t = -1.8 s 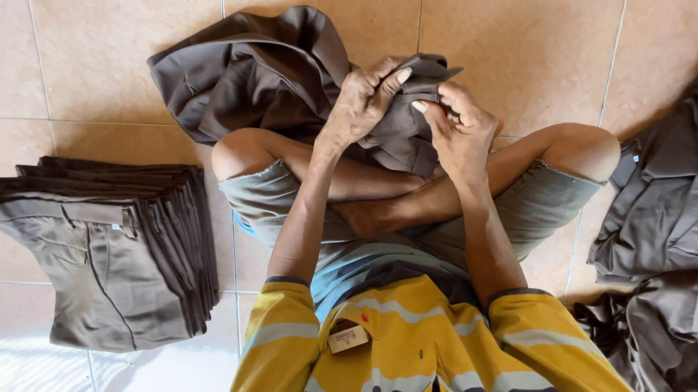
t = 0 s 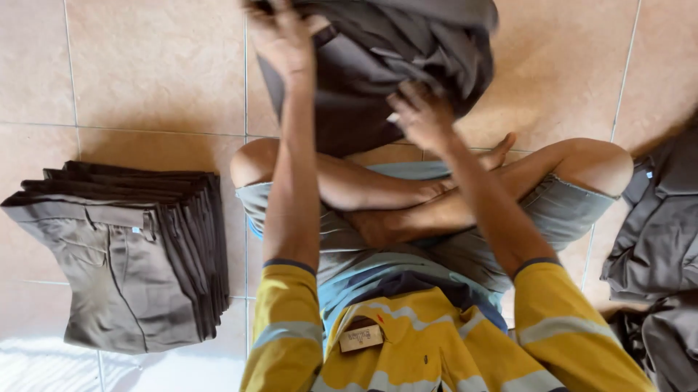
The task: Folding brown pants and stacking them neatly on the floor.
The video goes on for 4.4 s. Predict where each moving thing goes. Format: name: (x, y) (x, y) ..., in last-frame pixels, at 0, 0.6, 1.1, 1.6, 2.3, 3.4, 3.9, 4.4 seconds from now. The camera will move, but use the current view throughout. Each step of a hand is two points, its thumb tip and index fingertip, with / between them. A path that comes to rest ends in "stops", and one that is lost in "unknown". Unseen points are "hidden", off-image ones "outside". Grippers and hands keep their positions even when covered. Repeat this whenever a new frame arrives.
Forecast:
brown pants: (371, 60) (365, 54) (417, 45) (419, 55) (426, 71) (410, 61) (421, 43) (417, 10)
left hand: outside (222, 89)/(214, 94) (223, 93)/(214, 93) (233, 96)/(224, 90) (236, 90)/(225, 84) (227, 84)/(232, 88) (239, 68)/(247, 76) unknown
right hand: (397, 116)/(393, 96) (402, 123)/(391, 111) (437, 87)/(450, 62) (519, 81)/(518, 80) (455, 116)/(465, 103) (436, 106)/(433, 103) (471, 80)/(463, 71) (535, 47)/(530, 34)

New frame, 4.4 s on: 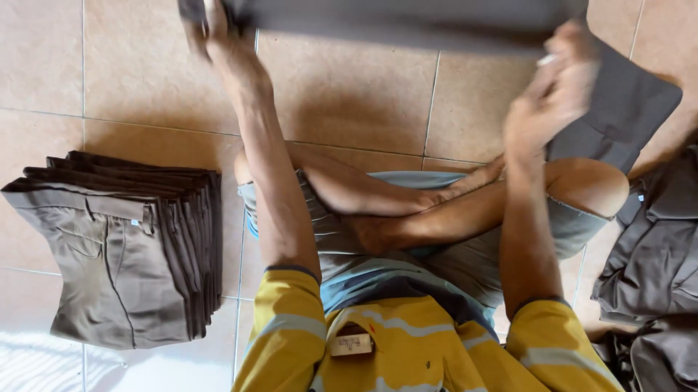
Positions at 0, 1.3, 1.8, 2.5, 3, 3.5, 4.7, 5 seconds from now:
brown pants: (436, 24) (422, 60) (448, 67) (450, 68) (407, 53) (280, 34) (342, 74) (346, 77)
right hand: (547, 64)/(543, 52) (445, 133)/(437, 121) (441, 131)/(437, 116) (468, 117)/(469, 99) (503, 107)/(506, 98) (583, 35)/(585, 35) (469, 107)/(482, 108) (487, 114)/(489, 110)

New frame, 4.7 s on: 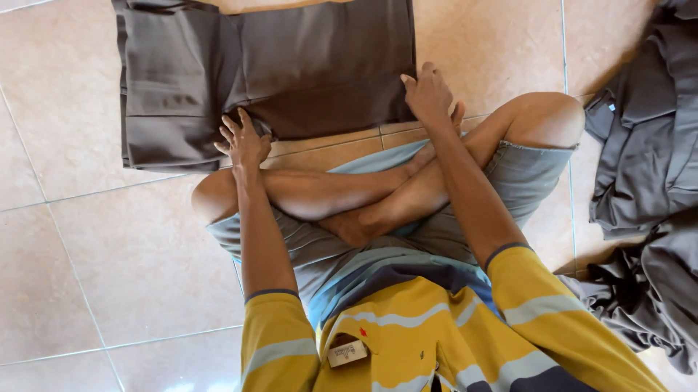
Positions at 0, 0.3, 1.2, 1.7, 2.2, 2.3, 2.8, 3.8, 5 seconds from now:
brown pants: (267, 78) (272, 80) (273, 76) (271, 72) (273, 80) (271, 83) (268, 77) (263, 84) (286, 69)
left hand: (268, 137)/(238, 109) (272, 109)/(239, 89) (293, 105)/(233, 84) (296, 105)/(234, 79) (290, 91)/(242, 67) (290, 90)/(237, 68) (306, 100)/(257, 71) (308, 101)/(257, 70) (309, 110)/(277, 73)
right hand: (407, 75)/(420, 73) (427, 77)/(429, 72) (433, 64)/(435, 57) (346, 107)/(340, 77) (431, 83)/(439, 76) (430, 82)/(437, 77) (363, 85)/(375, 51) (413, 57)/(417, 54) (427, 43)/(446, 30)

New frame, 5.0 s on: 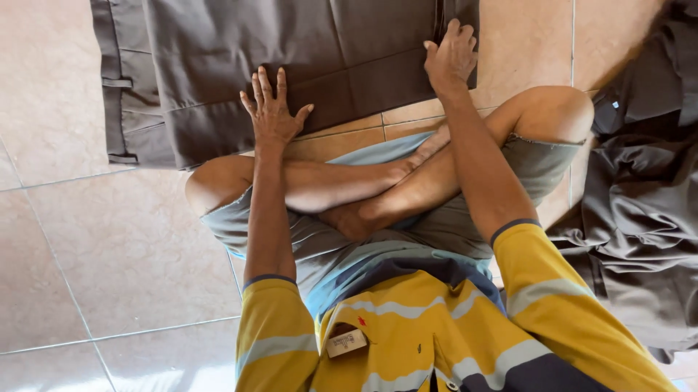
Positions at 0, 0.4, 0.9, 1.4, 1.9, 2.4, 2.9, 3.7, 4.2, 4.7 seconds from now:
brown pants: (289, 65) (276, 74) (280, 73) (273, 73) (240, 77) (284, 64) (290, 64) (282, 60) (296, 64) (287, 64)
left hand: (312, 107)/(279, 70) (310, 111)/(278, 75) (313, 115)/(283, 77) (312, 113)/(281, 74) (307, 121)/(280, 110) (313, 109)/(285, 65) (346, 84)/(325, 84) (305, 91)/(293, 87) (314, 83)/(306, 79) (306, 68)/(296, 45)
right hand: (433, 39)/(452, 26) (406, 55)/(404, 41) (434, 37)/(455, 22) (397, 57)/(396, 51) (378, 43)/(388, 30) (452, 37)/(464, 37) (432, 50)/(448, 27) (444, 33)/(453, 47) (463, 45)/(471, 49) (457, 55)/(462, 58)

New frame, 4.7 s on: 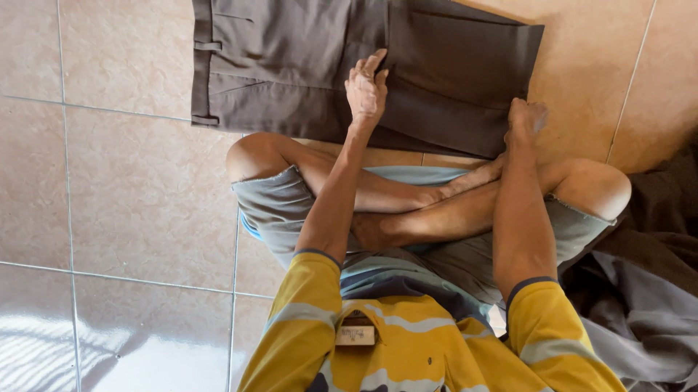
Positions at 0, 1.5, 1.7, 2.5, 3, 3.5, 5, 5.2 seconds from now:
brown pants: (362, 68) (368, 52) (365, 53) (392, 52) (327, 43) (341, 30) (368, 52) (367, 52)
left hand: (381, 77)/(380, 53) (385, 93)/(404, 60) (386, 93)/(403, 63) (398, 106)/(394, 93) (392, 97)/(406, 92) (396, 97)/(397, 95) (306, 68)/(282, 81) (309, 75)/(290, 78)
right hand: (519, 105)/(524, 110) (501, 63)/(545, 31) (499, 71)/(530, 45) (575, 48)/(584, 50) outside (411, 50)/(430, 58) (433, 71)/(468, 48) (412, 78)/(436, 53)

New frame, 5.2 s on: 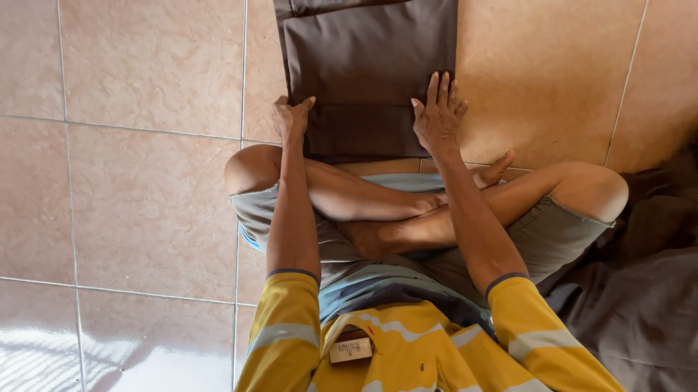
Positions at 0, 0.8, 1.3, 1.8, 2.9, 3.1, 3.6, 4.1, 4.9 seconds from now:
brown pants: (369, 76) (386, 54) (390, 72) (391, 62) (405, 79) (405, 71) (400, 50) (404, 61) (373, 62)
left hand: (312, 99)/(293, 102) (407, 102)/(411, 95) (383, 139)/(380, 124) (367, 135)/(364, 126) (354, 136)/(348, 146) (337, 114)/(337, 120) (291, 28)/(295, 34) (351, 108)/(320, 91) (352, 113)/(316, 73)
right hand: (414, 100)/(437, 76) (470, 60)/(450, 57) (436, 109)/(456, 104) (447, 109)/(453, 113) (455, 112)/(465, 76) (397, 139)/(398, 109) (400, 144)/(382, 116) (393, 137)/(385, 111) (442, 104)/(447, 107)

